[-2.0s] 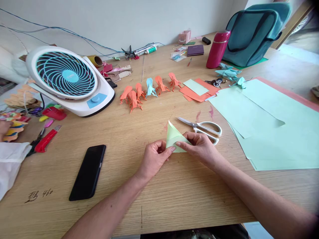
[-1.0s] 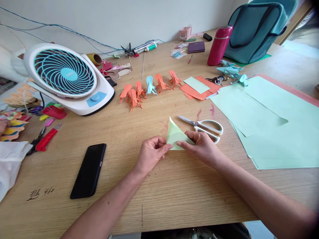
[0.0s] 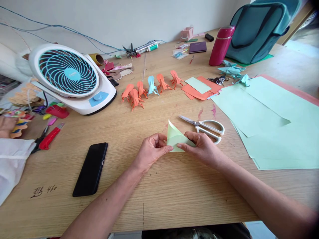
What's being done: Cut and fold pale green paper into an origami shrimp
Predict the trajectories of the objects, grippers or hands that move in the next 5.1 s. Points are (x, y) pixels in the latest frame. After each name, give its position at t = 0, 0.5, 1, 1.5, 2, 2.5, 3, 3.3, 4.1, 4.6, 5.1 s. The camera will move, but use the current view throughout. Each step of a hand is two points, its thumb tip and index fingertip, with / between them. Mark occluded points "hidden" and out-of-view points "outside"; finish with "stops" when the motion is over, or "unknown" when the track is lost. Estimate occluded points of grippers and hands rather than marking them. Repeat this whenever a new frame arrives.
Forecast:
folded pale green paper triangle: (176, 137) (176, 138) (175, 138) (175, 138) (178, 139) (177, 140) (177, 142) (170, 135) (166, 132) (166, 131) (175, 145)
left hand: (176, 148)/(168, 142) (175, 146)/(167, 141) (174, 146)/(167, 138) (174, 146)/(167, 137) (176, 146)/(169, 139) (176, 147)/(167, 152) (175, 146)/(164, 152) (165, 137)/(158, 144) (163, 135)/(156, 140) (163, 135)/(157, 141) (173, 145)/(163, 151)
right hand: (178, 146)/(186, 149) (178, 145)/(188, 149) (178, 146)/(185, 149) (178, 147)/(185, 149) (177, 149)/(184, 150) (176, 149)/(186, 152) (176, 151)/(185, 153) (178, 142)/(184, 147) (182, 132)/(186, 139) (183, 134)/(185, 139) (203, 146)/(196, 146)

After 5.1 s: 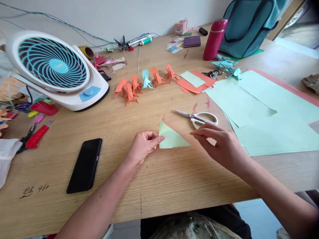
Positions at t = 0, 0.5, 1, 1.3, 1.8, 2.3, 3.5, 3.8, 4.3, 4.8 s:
folded pale green paper triangle: (170, 137) (171, 144) (171, 143) (171, 142) (168, 138) (167, 135) (168, 137) stops
left hand: (168, 137)/(159, 143) (168, 143)/(163, 141) (166, 153)/(170, 150) (170, 172)/(172, 152) (174, 184)/(172, 155) (173, 190)/(171, 165) (174, 189)/(172, 160) (174, 189)/(172, 157) (174, 188)/(172, 156) (156, 141)/(159, 142)
right hand: (197, 136)/(190, 137) (198, 158)/(182, 151) (195, 164)/(183, 159) (197, 173)/(182, 157) (175, 167)/(163, 148) (156, 166)/(150, 147) (160, 163)/(157, 145) (160, 166)/(158, 145) (166, 170)/(160, 147) (165, 172)/(162, 149)

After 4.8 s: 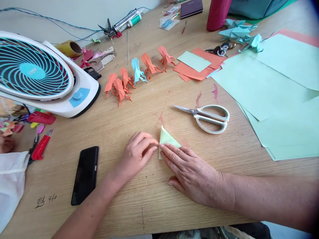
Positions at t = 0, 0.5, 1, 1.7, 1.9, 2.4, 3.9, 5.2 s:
folded pale green paper triangle: (168, 141) (168, 141) (168, 140) (167, 140) (167, 140) (167, 140) (179, 152) (165, 144)
left hand: (154, 147)/(157, 146) (159, 141)/(154, 136) (158, 137)/(151, 131) (159, 129)/(150, 124) (159, 127)/(150, 123) (160, 134)/(155, 130) (172, 149)/(165, 147) (156, 134)/(155, 145)
right hand: (167, 182)/(161, 155) (167, 181)/(161, 154) (167, 182)/(162, 154) (167, 182)/(161, 154) (167, 181)/(161, 154) (166, 181)/(161, 155) (184, 134)/(179, 134) (177, 157)/(188, 162)

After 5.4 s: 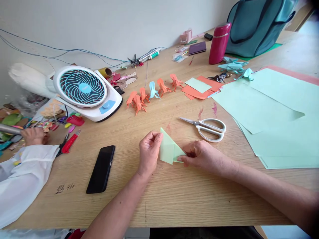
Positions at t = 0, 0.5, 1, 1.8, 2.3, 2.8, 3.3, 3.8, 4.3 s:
folded pale green paper triangle: (169, 148) (163, 149) (167, 135) (164, 134) (165, 135) (166, 139) stops
white-handled scissors: (203, 126) (203, 126) (203, 126) (199, 126) (192, 127) (184, 146) (183, 149) stops
left hand: (162, 133)/(161, 142) (152, 130)/(150, 139) (161, 131)/(160, 138) (161, 132)/(155, 142) (161, 132)/(157, 141) (160, 135)/(160, 140) (157, 134)/(158, 138) (158, 135)/(160, 136) (160, 135)/(162, 137)
right hand: (180, 160)/(192, 163) (180, 159)/(189, 168) (179, 150)/(188, 162) (204, 129)/(207, 130) (194, 131)/(197, 133) (179, 150)/(191, 165) (179, 154)/(190, 167) (178, 151)/(186, 164) (176, 155)/(187, 165)

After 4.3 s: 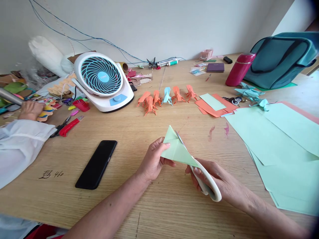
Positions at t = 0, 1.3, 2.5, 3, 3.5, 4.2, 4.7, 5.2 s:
folded pale green paper triangle: (176, 149) (178, 151) (177, 152) (180, 155) (182, 158) (183, 160) stops
white-handled scissors: (195, 165) (195, 164) (193, 163) (194, 163) (194, 162) (194, 161) (195, 160) (196, 158)
left hand: (173, 144)/(173, 146) (173, 145)/(174, 147) (172, 145)/(173, 147) (175, 149)/(175, 150) (177, 150)/(178, 153) (178, 152)/(181, 153) stops
right hand: (188, 169)/(195, 182) (187, 170)/(199, 185) (187, 167)/(198, 183) (186, 170)/(197, 182) (188, 171)/(195, 181) (187, 171)/(188, 178) (188, 169)/(183, 175) (189, 162)/(193, 176)

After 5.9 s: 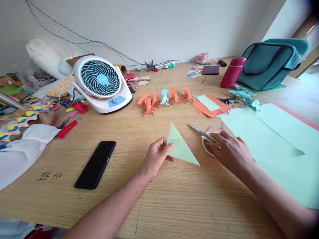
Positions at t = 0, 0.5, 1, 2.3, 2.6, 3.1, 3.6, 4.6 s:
folded pale green paper triangle: (179, 147) (177, 144) (174, 140) (168, 133) (174, 146) (180, 160) (180, 156) (185, 143)
left hand: (176, 144)/(170, 150) (175, 143)/(168, 150) (172, 141)/(166, 146) (168, 139)/(165, 140) (172, 148)/(172, 144) (171, 143)/(176, 141) (176, 147)/(171, 156) (178, 148)/(174, 156)
right hand: (209, 141)/(210, 140) (191, 159)/(191, 158) (192, 154)/(196, 162) (189, 151)/(183, 140) (195, 145)/(194, 138) (196, 144)/(194, 142) (197, 146)/(194, 140) (185, 161)/(196, 168)

